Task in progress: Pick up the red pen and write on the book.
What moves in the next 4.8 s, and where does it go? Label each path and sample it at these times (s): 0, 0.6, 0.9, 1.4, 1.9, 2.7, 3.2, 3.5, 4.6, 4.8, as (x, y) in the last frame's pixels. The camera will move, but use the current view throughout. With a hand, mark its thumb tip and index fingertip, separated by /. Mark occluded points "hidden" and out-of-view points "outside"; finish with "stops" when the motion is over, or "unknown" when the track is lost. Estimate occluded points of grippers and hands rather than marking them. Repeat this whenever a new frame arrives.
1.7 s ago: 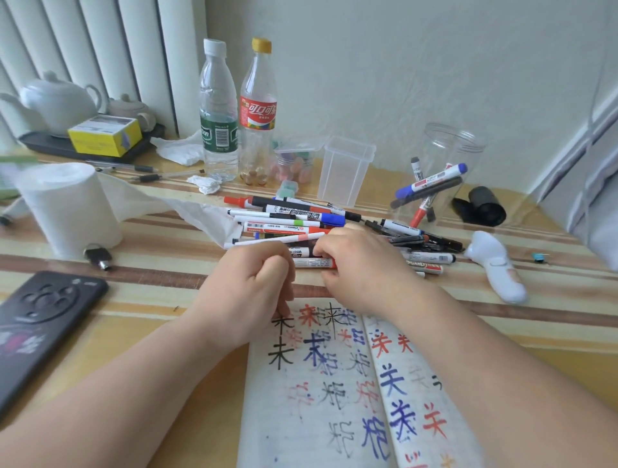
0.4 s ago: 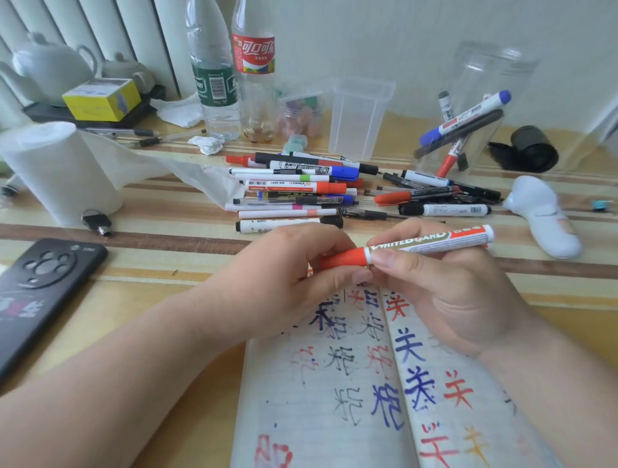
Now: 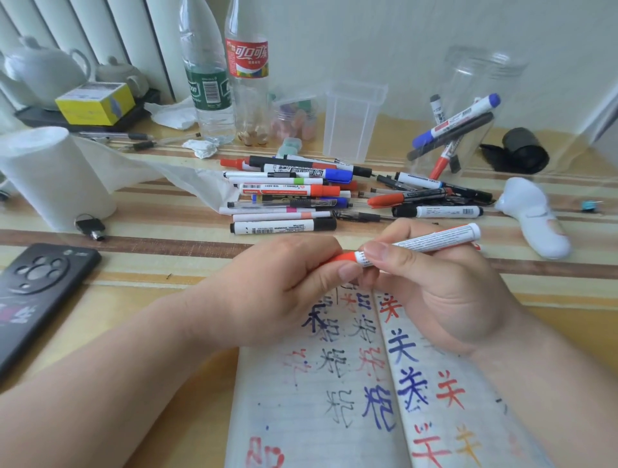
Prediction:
red whiteboard marker: (406, 246) (404, 240) (409, 234) (419, 261) (403, 261) (395, 270) (398, 265) (400, 263) (401, 277) (406, 266)
left hand: (360, 258)/(339, 282) (358, 254)/(323, 275) (368, 256)/(325, 274) (336, 235)/(345, 273) (344, 239)/(352, 275) (349, 238)/(351, 276) (348, 239)/(353, 275) (346, 239)/(353, 275) (344, 238)/(339, 272) (344, 236)/(343, 272)
right hand: (370, 247)/(363, 254) (368, 248)/(367, 252) (370, 244)/(370, 255) (380, 284)/(379, 283) (364, 281)/(372, 282) (353, 293)/(365, 291) (361, 286)/(368, 287) (355, 285)/(374, 289) (363, 303)/(370, 300) (369, 289)/(374, 293)

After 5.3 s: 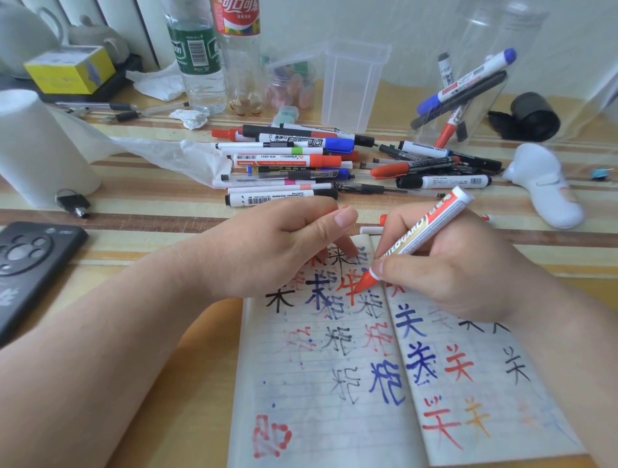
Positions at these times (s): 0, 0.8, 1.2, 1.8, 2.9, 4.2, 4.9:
red whiteboard marker: (413, 239) (421, 240) (471, 192) (429, 208) (411, 200) outside (456, 96)
left hand: (352, 203)/(350, 244) (353, 205)/(353, 248) (347, 226)/(335, 244) (362, 245)/(346, 245) (361, 222)/(350, 218) (326, 213)/(337, 216) (319, 197)/(306, 230)
right hand: (372, 267)/(379, 265) (383, 272)/(395, 267) (420, 202)/(423, 205) (392, 226)/(392, 224) (375, 208)/(379, 219) outside (444, 186)/(422, 178)

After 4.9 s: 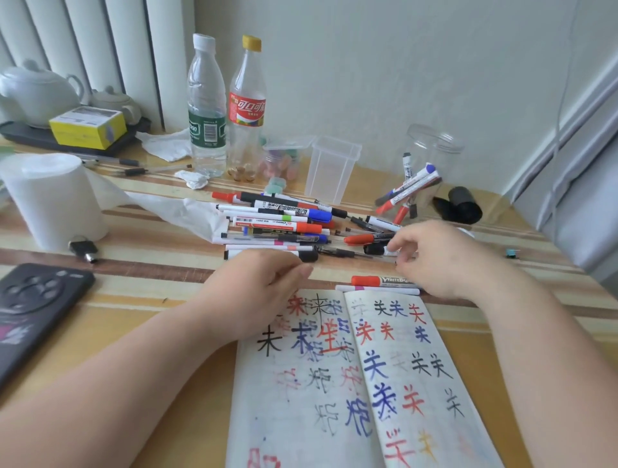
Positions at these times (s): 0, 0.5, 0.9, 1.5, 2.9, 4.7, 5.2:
red whiteboard marker: (386, 282) (387, 261) (328, 287) (356, 261) (358, 299) (330, 318) (336, 314)
thin white pen with pink band: (379, 290) (373, 275) hidden hidden (354, 275) stops
open lined notebook: (365, 383) (365, 383) (365, 383) (365, 383) (379, 358) stops
left hand: (308, 261)/(294, 287) (306, 261)/(306, 274) (321, 265)/(317, 266) (325, 276)/(321, 286) (311, 276)/(300, 280) (282, 394)/(314, 307) unknown
right hand: (400, 258)/(384, 251) (391, 270)/(383, 263) (336, 299)/(319, 272) (336, 261)/(333, 267) (353, 303)/(331, 306) (303, 338)/(302, 333) (308, 330)/(309, 329)

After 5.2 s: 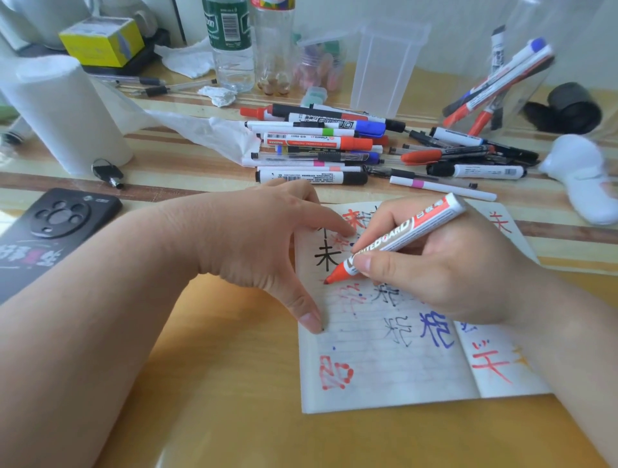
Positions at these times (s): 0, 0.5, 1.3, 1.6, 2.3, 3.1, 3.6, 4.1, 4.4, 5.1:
red whiteboard marker: (396, 238) (404, 239) (447, 191) (470, 176) (475, 168) (427, 181) (423, 170) (408, 174) (396, 175) (469, 93)
right hand: (357, 258)/(357, 258) (364, 264)/(364, 266) (405, 200)/(405, 213) (425, 182)/(427, 184) (447, 176)/(440, 172) (406, 175)/(414, 201) (424, 163)/(410, 162) (447, 142)/(472, 121) (448, 143)/(476, 126) (557, 49)/(603, 15)

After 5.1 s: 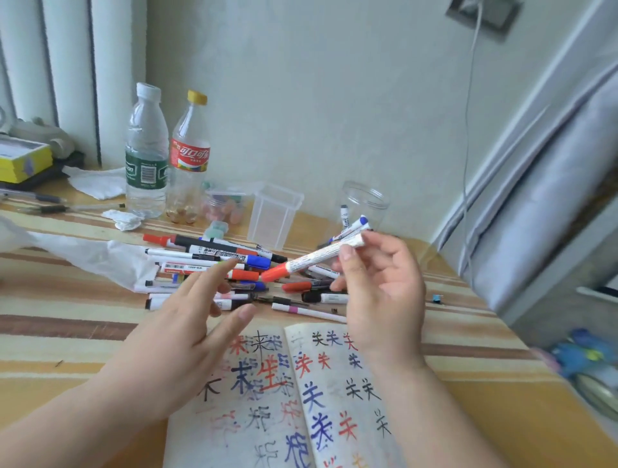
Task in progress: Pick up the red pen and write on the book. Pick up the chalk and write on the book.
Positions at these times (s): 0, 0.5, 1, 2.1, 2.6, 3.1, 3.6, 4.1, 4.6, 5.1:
red whiteboard marker: (313, 258) (371, 198) (331, 232) stops
thin white pen with pink band: (309, 313) (309, 313) (302, 313) (270, 341) (271, 332) (281, 335) (268, 375) (269, 378) (265, 379) (272, 378)
left hand: (248, 312)/(244, 251) (239, 311)/(244, 300) (232, 310)/(234, 320) (243, 337)/(248, 335) (255, 325)/(250, 342) (214, 277)/(257, 299) (235, 284)/(257, 318) (242, 294)/(257, 321) (246, 292)/(259, 323) (241, 323)/(254, 322)
right hand: (346, 248)/(360, 239) (397, 166)/(404, 158) (318, 312)/(308, 303) (282, 337)/(277, 317) (260, 309)/(261, 320) (296, 301)/(292, 317) (261, 380)/(261, 379) (249, 386)/(260, 389) (256, 380)/(259, 381) (256, 382)/(265, 384)

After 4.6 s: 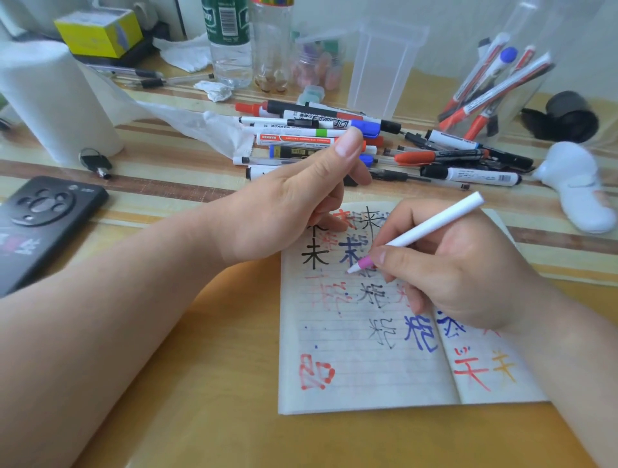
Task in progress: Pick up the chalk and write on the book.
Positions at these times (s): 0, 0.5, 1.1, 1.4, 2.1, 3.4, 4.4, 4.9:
thin white pen with pink band: (415, 233) (418, 236) (412, 255) (417, 248) (425, 245) (478, 200) (443, 184) (309, 191)
left hand: (369, 128)/(375, 191) (353, 188)/(366, 192) (313, 199)/(357, 184) (322, 193)/(359, 184) (331, 208)/(364, 174) (367, 231)/(367, 225) (377, 205)/(363, 212) (155, 283)/(182, 253)
right hand: (375, 253)/(379, 254) (373, 256)/(385, 259) (374, 278)/(379, 282) (379, 270)/(382, 273) (387, 273)/(395, 274) (423, 211)/(431, 216) (399, 181)/(416, 178) (407, 137)/(486, 61)

